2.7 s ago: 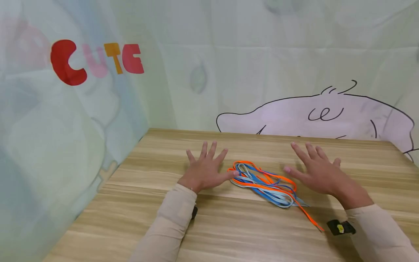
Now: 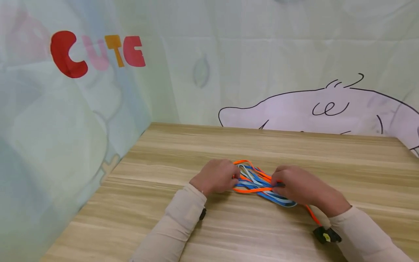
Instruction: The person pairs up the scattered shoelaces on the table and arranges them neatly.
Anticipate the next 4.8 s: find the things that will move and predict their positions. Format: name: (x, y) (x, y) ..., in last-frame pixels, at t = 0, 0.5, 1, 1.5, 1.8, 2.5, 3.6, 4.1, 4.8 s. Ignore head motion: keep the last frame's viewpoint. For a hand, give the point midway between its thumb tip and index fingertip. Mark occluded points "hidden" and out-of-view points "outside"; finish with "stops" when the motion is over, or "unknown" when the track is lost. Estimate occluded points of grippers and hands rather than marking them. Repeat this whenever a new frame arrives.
blue shoelace: (257, 184) (258, 183) (260, 174) (263, 170) (262, 167) (263, 156) (264, 144) (261, 141) (256, 138)
left hand: (226, 179) (229, 174) (233, 170) (235, 170) (235, 167) (231, 161) (220, 143) (210, 135) (195, 130)
right hand: (263, 189) (266, 186) (266, 181) (271, 175) (270, 172) (277, 159) (292, 148) (293, 148) (298, 148)

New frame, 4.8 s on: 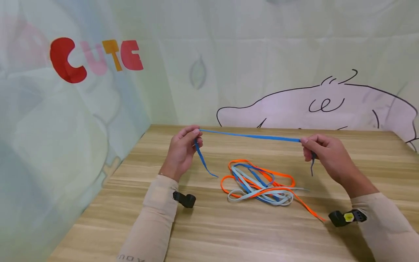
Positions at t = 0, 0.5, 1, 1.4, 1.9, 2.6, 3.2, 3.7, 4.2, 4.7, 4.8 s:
blue shoelace: (253, 136) (253, 137) (253, 137) (255, 138) (257, 138) (257, 141) (257, 144) (259, 149) stops
left hand: (192, 130) (189, 130) (185, 129) (184, 130) (185, 128) (184, 132) (182, 135) (183, 138) (180, 139) (177, 136) (176, 136)
right hand: (294, 145) (296, 144) (299, 141) (302, 140) (310, 140) (310, 144) (312, 145) (311, 149) (315, 148) (320, 146) (319, 147)

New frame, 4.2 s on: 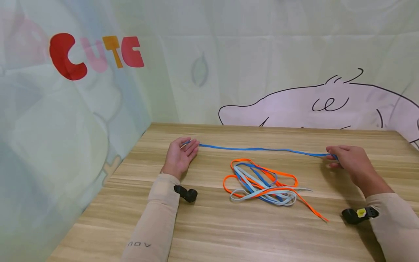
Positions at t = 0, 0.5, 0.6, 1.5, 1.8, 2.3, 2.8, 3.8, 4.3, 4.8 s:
blue shoelace: (264, 180) (264, 180) (264, 180) (264, 180) (264, 180) (264, 180) (264, 180) (264, 180) (251, 191) (248, 185)
left hand: (182, 138) (179, 135) (178, 135) (199, 138) (209, 141) (226, 155) (232, 174) (228, 189) (232, 186) (234, 178)
right hand: (318, 148) (323, 146) (322, 146) (302, 145) (291, 149) (276, 162) (267, 172) (258, 185) (254, 189) (251, 196)

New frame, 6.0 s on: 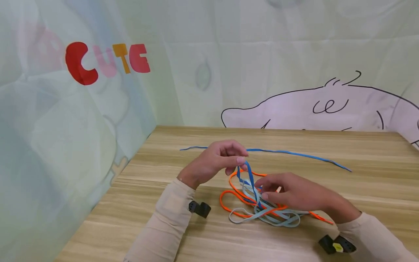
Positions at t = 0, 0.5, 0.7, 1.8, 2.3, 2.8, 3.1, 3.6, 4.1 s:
blue shoelace: (249, 170) (249, 165) (251, 165) (256, 148) (260, 145) (259, 142) (254, 145) (253, 146) (251, 143)
left hand: (237, 159) (232, 152) (233, 151) (229, 145) (230, 145) (226, 144) (222, 141) (219, 138) (213, 135)
right hand: (249, 191) (246, 193) (246, 195) (257, 186) (260, 182) (264, 174) (268, 168) (276, 160) (281, 155)

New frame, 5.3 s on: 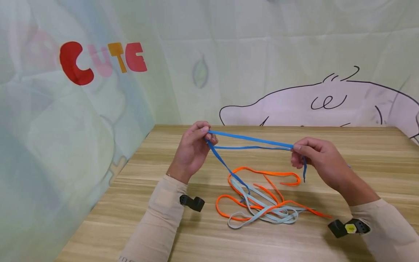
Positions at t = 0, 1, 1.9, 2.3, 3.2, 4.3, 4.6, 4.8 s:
blue shoelace: (247, 138) (250, 134) (252, 132) (255, 136) (254, 140) (258, 143) (258, 144) (260, 148)
left hand: (201, 128) (195, 126) (185, 124) (187, 128) (190, 134) (192, 138) (192, 140) (192, 143)
right hand: (285, 150) (291, 145) (299, 140) (301, 139) (300, 139) (305, 143) (308, 146) (310, 147)

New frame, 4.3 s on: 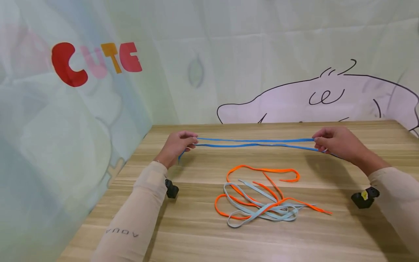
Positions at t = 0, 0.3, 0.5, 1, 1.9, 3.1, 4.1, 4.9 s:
blue shoelace: (256, 140) (257, 142) (258, 145) (258, 148) (258, 150) stops
left hand: (189, 137) (190, 140) (190, 142) (188, 145) (183, 145) (181, 153) (181, 149) (186, 148)
right hand: (303, 139) (306, 142) (309, 143) (312, 146) (314, 147) (314, 152) (317, 154) (308, 151)

